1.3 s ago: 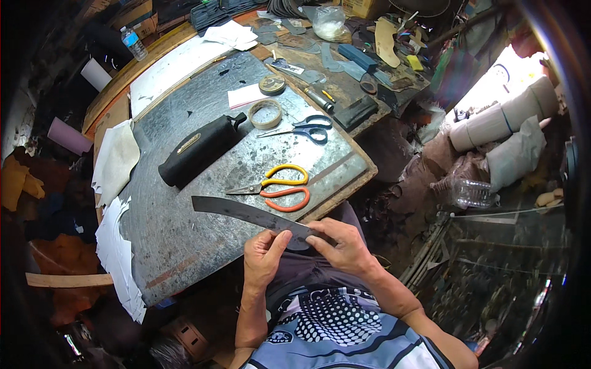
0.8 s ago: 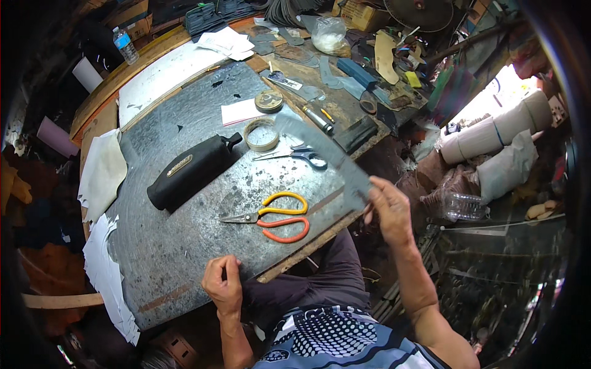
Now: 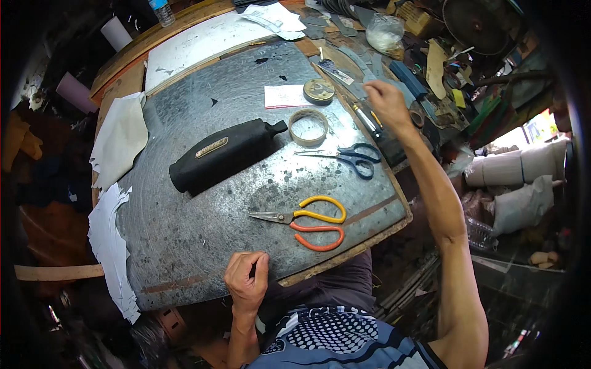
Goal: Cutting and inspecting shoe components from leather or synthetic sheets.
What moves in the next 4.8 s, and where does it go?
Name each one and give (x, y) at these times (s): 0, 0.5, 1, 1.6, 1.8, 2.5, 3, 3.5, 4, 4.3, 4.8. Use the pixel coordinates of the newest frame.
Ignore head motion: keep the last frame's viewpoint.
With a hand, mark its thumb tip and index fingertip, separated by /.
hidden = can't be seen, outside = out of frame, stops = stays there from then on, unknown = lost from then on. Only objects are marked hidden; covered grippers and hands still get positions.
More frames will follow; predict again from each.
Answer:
black oblong speaker with gold label: (224, 155) (224, 155) (224, 155) (224, 155) (224, 155) (215, 161) (367, 52) (436, 27) (409, 15) (429, 24) (429, 32)
right hand: (368, 86)/(365, 84) (280, 106)/(285, 96) (285, 97)/(275, 87) (283, 84)/(260, 74) (280, 84)/(261, 77) (252, 153)/(234, 129) (378, 69)/(373, 45) (437, 42)/(446, 40) (409, 25)/(417, 18) (433, 36)/(440, 29) (430, 44)/(437, 38)

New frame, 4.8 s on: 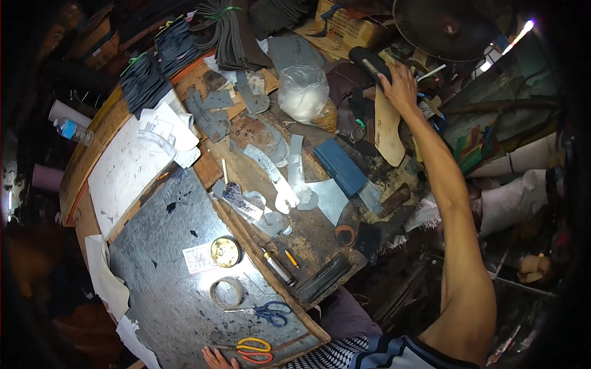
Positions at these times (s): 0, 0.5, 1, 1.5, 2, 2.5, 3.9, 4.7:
clear plastic bag with white contents: (303, 94) (295, 107) (302, 128) (309, 123) stops
broad rusty metal template with tan backing: (295, 53) (295, 53) (295, 53) (295, 61) (310, 43) (211, 134) (159, 218) (159, 218)
right hand: (376, 77)/(386, 62) (299, 95)/(296, 88) (303, 124)/(316, 126) (293, 97)/(306, 78) (336, 46)/(338, 43) (269, 138)/(257, 131) (197, 156)/(197, 156) (272, 98)/(280, 91)

